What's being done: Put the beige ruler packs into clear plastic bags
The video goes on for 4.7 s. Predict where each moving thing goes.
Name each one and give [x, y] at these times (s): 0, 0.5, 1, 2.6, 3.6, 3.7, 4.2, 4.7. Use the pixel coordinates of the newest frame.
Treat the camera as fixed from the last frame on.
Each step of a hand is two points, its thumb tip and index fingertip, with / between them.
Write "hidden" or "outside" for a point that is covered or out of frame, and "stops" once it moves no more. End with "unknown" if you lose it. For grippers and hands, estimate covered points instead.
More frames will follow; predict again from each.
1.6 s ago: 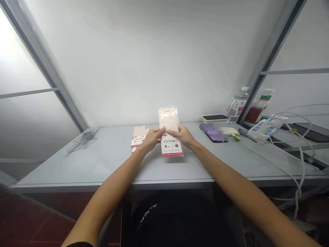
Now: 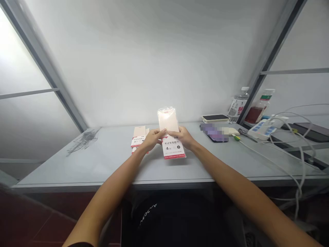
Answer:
beige ruler pack: [171, 134] [171, 133] [166, 137] [166, 144] stops
beige ruler pack: [138, 136] [138, 136] [138, 136] [137, 122] [156, 113] [155, 112] [169, 114] [147, 112]
clear plastic bag: [171, 132] [171, 131] [166, 136] [166, 144] stops
clear plastic bag: hidden hidden hidden [184, 131] [178, 121] [178, 122] [177, 125] [176, 128]
left hand: [167, 130]/[164, 139] [167, 131]/[165, 140] [165, 135]/[156, 142] [140, 124]/[138, 124] [158, 123]/[157, 120] [158, 123]/[158, 121] [167, 127]/[170, 128] [151, 121]/[154, 121]
right hand: [168, 133]/[167, 132] [168, 133]/[168, 132] [170, 134]/[172, 137] [180, 124]/[181, 126] [170, 128]/[170, 127] [171, 128]/[171, 126] [174, 130]/[172, 131] [170, 127]/[170, 128]

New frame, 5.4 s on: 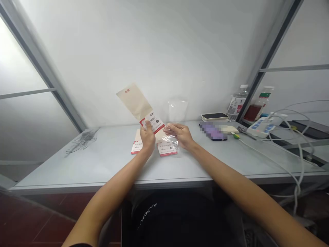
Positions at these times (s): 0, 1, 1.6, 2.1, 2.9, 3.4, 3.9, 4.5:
beige ruler pack: [141, 111] [166, 122] [168, 128] [164, 134] [171, 132] [168, 127] stops
clear plastic bag: [175, 125] [183, 122] [179, 128] [175, 132] [175, 133] [168, 126] stops
left hand: [148, 121]/[151, 120] [168, 130]/[167, 131] [167, 129]/[168, 133] [164, 126]/[162, 125] [167, 130]/[168, 135] [162, 126]/[161, 130] unknown
right hand: [169, 125]/[167, 126] [175, 121]/[175, 122] [173, 125]/[173, 125] [170, 127]/[169, 128] [174, 122]/[173, 123] [168, 130]/[168, 130] unknown

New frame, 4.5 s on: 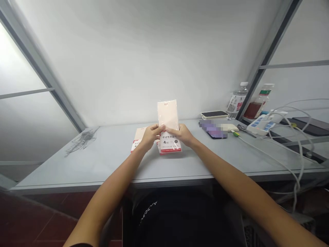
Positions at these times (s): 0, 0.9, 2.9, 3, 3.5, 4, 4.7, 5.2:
beige ruler pack: [169, 126] [162, 129] [163, 145] stops
beige ruler pack: [138, 139] [138, 139] [140, 135] [140, 130] [169, 124] [164, 124] [159, 119] [148, 115]
clear plastic bag: [169, 126] [162, 129] [163, 145] stops
clear plastic bag: hidden hidden [189, 137] [188, 134] [181, 126] [173, 117] [175, 131] [172, 129]
left hand: [165, 126]/[164, 131] [158, 125]/[156, 133] [142, 137]/[138, 134] [140, 131]/[137, 129] [168, 127]/[169, 126] [162, 124]/[161, 125] [158, 120]/[158, 121] [148, 117]/[147, 122]
right hand: [167, 130]/[165, 130] [165, 132]/[165, 132] [181, 131]/[185, 131] [181, 126]/[183, 128] [171, 131]/[171, 135] [169, 128]/[167, 120] [169, 126]/[168, 126] [169, 125]/[170, 125]

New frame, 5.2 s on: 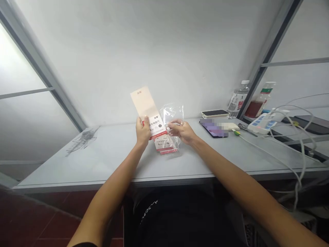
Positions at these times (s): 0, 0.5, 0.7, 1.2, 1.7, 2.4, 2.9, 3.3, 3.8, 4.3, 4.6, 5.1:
beige ruler pack: [148, 114] [156, 115] [153, 115] [159, 117] [155, 115] [158, 117] [139, 112] [143, 113] [145, 115] [142, 114] [141, 113] [139, 112]
left hand: [148, 116]/[147, 121] [155, 118]/[151, 121] [153, 118]/[149, 120] [157, 119]/[153, 120] [155, 118]/[152, 119] [158, 120]/[156, 122] [142, 115]/[140, 114] [147, 116]/[147, 116] [145, 116]/[146, 119] [144, 116]/[144, 115] stops
right hand: [169, 124]/[170, 124] [169, 126]/[169, 124] [167, 129]/[168, 125] [166, 132]/[167, 128] [166, 131]/[170, 123] [166, 130]/[168, 129] [165, 128]/[167, 128] [167, 125]/[169, 125] [166, 126]/[166, 127] [166, 125]/[167, 126] [165, 130]/[167, 128] [164, 130]/[166, 129]

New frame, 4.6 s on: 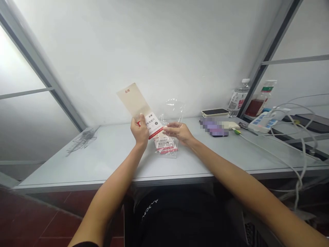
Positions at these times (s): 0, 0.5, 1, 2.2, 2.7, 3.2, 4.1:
beige ruler pack: [140, 113] [139, 111] [150, 112] [163, 129] [161, 132] [161, 133] [162, 136]
clear plastic bag: [170, 128] [171, 129] [170, 128] [176, 129] [174, 132] [174, 133] [174, 138]
left hand: [142, 115]/[143, 115] [142, 114]/[142, 114] [152, 118]/[153, 120] [161, 121]/[162, 128] [161, 123]/[161, 127] [160, 123]/[160, 127] [162, 127]/[163, 131]
right hand: [165, 129]/[167, 127] [165, 129]/[166, 128] [166, 126]/[165, 126] [171, 120]/[171, 117] [170, 123]/[169, 120] [171, 121]/[169, 121] [172, 120]/[170, 121]

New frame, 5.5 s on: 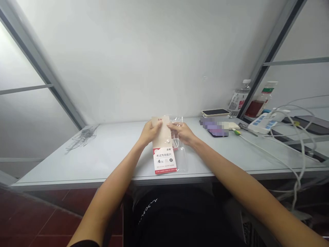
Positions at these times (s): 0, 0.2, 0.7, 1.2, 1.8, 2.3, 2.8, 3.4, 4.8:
beige ruler pack: [163, 143] [163, 144] [166, 132] [170, 128] [171, 130] [169, 131] [172, 129] [171, 130] [163, 138]
clear plastic bag: [173, 143] [172, 143] [172, 134] [173, 129] [169, 130] [169, 130] [172, 128] [171, 129] [163, 138]
left hand: [163, 122]/[163, 122] [163, 122]/[159, 117] [166, 126]/[164, 129] [165, 125]/[164, 130] [167, 126]/[162, 131] [163, 127]/[158, 133] [167, 124]/[162, 129] [168, 126]/[167, 131] [161, 136]/[154, 140]
right hand: [167, 125]/[167, 128] [166, 127]/[166, 129] [169, 122]/[168, 124] [172, 121]/[171, 124] [169, 124]/[166, 126] [166, 129]/[165, 128] [169, 125]/[169, 127] [169, 125]/[168, 128] [169, 138]/[173, 137]

